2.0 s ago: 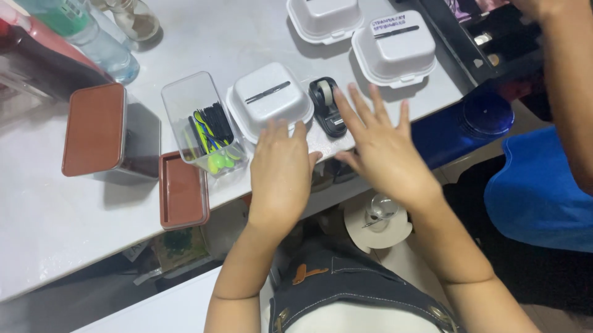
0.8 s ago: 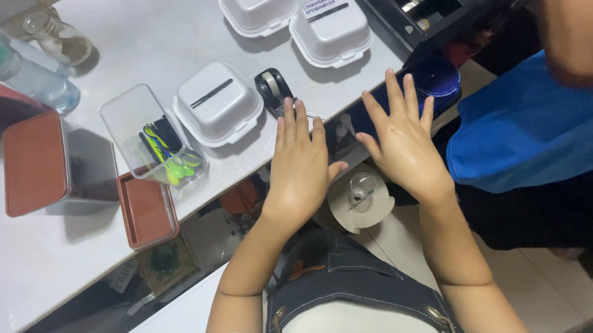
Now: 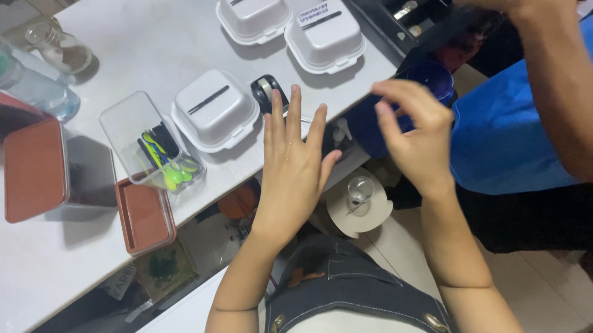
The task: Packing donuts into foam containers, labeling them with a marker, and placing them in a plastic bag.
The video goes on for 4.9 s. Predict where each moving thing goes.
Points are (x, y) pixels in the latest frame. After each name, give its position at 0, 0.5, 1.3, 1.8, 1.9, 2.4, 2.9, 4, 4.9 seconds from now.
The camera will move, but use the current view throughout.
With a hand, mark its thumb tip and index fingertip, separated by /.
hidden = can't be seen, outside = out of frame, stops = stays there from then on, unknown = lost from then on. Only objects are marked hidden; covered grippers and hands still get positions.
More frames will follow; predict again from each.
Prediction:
black marker: hidden hidden hidden (321, 93) (309, 107) (300, 111) (303, 101) (293, 135) (317, 100)
cream marker cap: hidden hidden hidden (270, 84) (279, 76) (306, 77) (306, 66) (256, 132) (262, 184)
white foam container: (215, 109) (215, 109) (215, 109) (215, 109) (215, 109) (215, 109) (216, 109) (229, 100) (223, 100)
clear plastic box of utensils: (152, 142) (152, 142) (152, 142) (152, 142) (152, 142) (142, 121) (134, 115) stops
black tape dispenser: (268, 94) (268, 94) (268, 94) (268, 94) (268, 94) (278, 86) (281, 70) (274, 60) (274, 60)
left hand: (339, 159)/(319, 109) (326, 113)/(328, 86) (290, 130)/(293, 108) (230, 140)/(226, 123) (197, 151)/(185, 139) (197, 143)/(156, 118) (224, 147)/(192, 134) (250, 149)/(220, 122) (270, 193)/(261, 192)
right hand: (382, 104)/(379, 89) outside outside (277, 94)/(281, 88) (274, 98)/(280, 88) (283, 107)/(294, 83) (288, 92)/(298, 76) (264, 131)/(260, 120) (286, 128)/(304, 123)

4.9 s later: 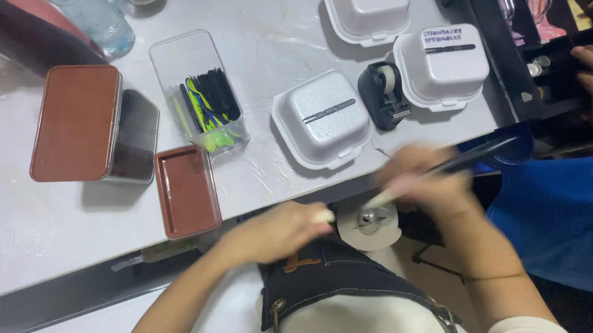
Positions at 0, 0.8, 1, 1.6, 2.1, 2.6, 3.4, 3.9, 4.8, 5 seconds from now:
black marker: (445, 168) (373, 63) (364, 67) (353, 65) (352, 66) (348, 66) (349, 69) (351, 67) stops
cream marker cap: (323, 216) (288, 128) (289, 131) (293, 131) (295, 132) (294, 133) (294, 132) (296, 132) (301, 126) (303, 127)
white foam container: (323, 119) (330, 124) (329, 129) (326, 128) (331, 127) (332, 129) (331, 130) (330, 129) (335, 110) (335, 114)
left hand: (332, 232)/(318, 224) (334, 162)/(289, 116) (338, 165)/(290, 117) (341, 167)/(293, 112) (341, 164)/(297, 120) (340, 166)/(295, 112) (340, 165)/(296, 120) (342, 167)/(296, 112) (339, 154)/(303, 118) (337, 151)/(304, 115)
right hand: (394, 185)/(411, 181) (330, 51)/(336, 63) (308, 77)/(328, 85) (304, 84)/(330, 92) (307, 83)/(331, 86) (300, 81)/(322, 84) (305, 88)/(328, 92) (306, 83)/(331, 88) (310, 68)/(328, 78) (308, 68)/(326, 79)

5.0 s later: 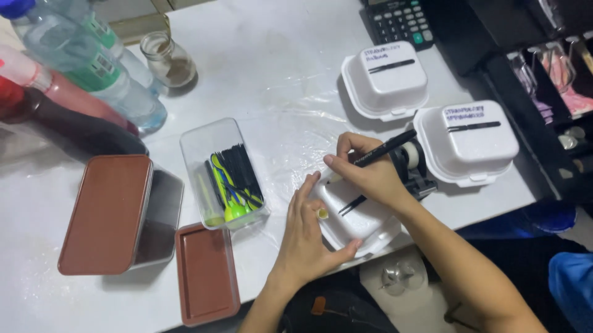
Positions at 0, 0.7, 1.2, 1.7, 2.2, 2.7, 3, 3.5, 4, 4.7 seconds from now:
black marker: (372, 156) (381, 163) (378, 161) (381, 152) (377, 164) (382, 161) (381, 160) (385, 159) (390, 149) (387, 151)
left hand: (358, 237)/(323, 201) (365, 252)/(323, 206) (366, 248)/(323, 202) (366, 245)/(325, 200) (367, 244)/(326, 202) (368, 247)/(327, 205) stops
right hand: (327, 159)/(345, 169) (329, 162)/(337, 166) (324, 181)/(344, 176) (328, 166)/(352, 172) (328, 178)/(351, 179) (334, 172)/(356, 174) (336, 172)/(357, 170) (338, 167)/(360, 168) (342, 161)/(365, 163) (341, 162)/(365, 160)

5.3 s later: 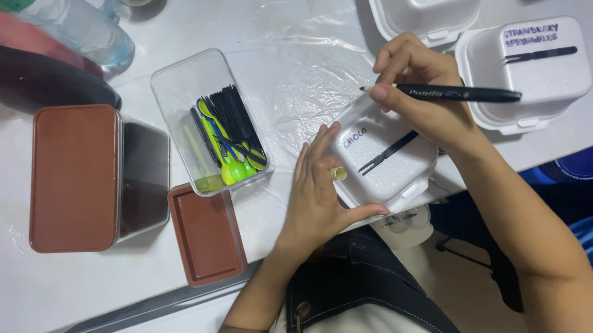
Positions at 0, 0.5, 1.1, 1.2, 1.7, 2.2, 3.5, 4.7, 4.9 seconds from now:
black marker: (443, 93) (442, 82) (439, 83) (441, 81) (438, 81) (431, 88) (440, 82) (439, 135) (446, 120)
left hand: (387, 216)/(338, 160) (387, 214)/(340, 162) (388, 213)/(339, 162) (388, 213)/(340, 163) (388, 212)/(339, 159) (387, 212)/(337, 162) (385, 212)/(336, 158) (388, 215)/(336, 142) (387, 214)/(338, 151)
right hand: (373, 92)/(383, 91) (366, 96)/(397, 110) (371, 98)/(403, 108) (371, 97)/(403, 107) (367, 96)/(397, 106) (367, 104)/(398, 108) (378, 85)/(409, 95) (368, 135)/(386, 133) (370, 126)/(397, 135)

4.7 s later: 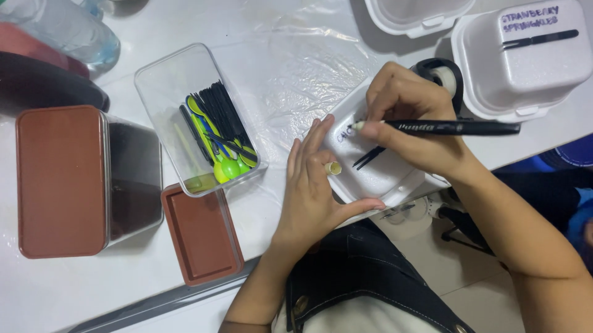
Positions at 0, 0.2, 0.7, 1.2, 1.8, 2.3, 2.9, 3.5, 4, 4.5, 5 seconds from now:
black marker: (435, 128) (442, 111) (425, 113) (423, 115) (423, 118) (424, 114) (428, 111) (433, 108) (437, 104) (442, 98) (447, 99)
left hand: (384, 211)/(329, 137) (384, 209)/(331, 146) (383, 208)/(335, 158) (382, 208)/(336, 158) (382, 208)/(333, 157) stops
right hand: (361, 130)/(380, 127) (364, 120)/(392, 128) (356, 123)/(386, 129) (358, 121)/(387, 129) (357, 123)/(386, 129) (359, 117)/(389, 125) (363, 112)/(398, 124) (370, 106)/(400, 116) (375, 105)/(405, 119) (378, 100)/(409, 114) (381, 94)/(411, 111)

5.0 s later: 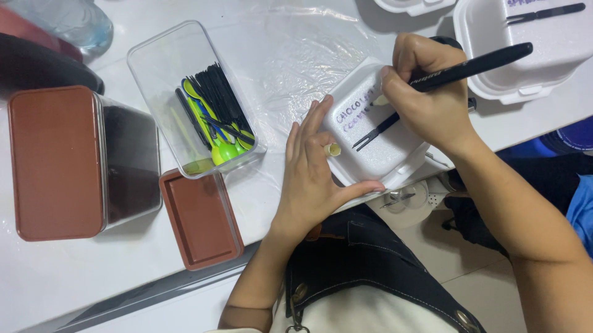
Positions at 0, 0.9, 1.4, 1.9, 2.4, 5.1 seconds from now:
black marker: (452, 75) (479, 158) (511, 239) (491, 231) (428, 221) hidden
cream marker cap: (333, 149) (340, 170) (384, 212) (401, 219) (363, 216) hidden
white foam container: (379, 131) (370, 136) (445, 182) stops
white foam container: (414, 5) (414, 5) (414, 5) (414, 5) (414, 5) outside
left hand: (382, 191)/(332, 138) (362, 177)/(339, 154) (406, 227)/(387, 197) (430, 235)/(419, 209) (399, 200)/(392, 207) outside
right hand: (384, 72)/(415, 90) (410, 148)/(406, 164) (443, 224)/(429, 225) (442, 235)/(435, 216) (433, 239)/(429, 213) unknown

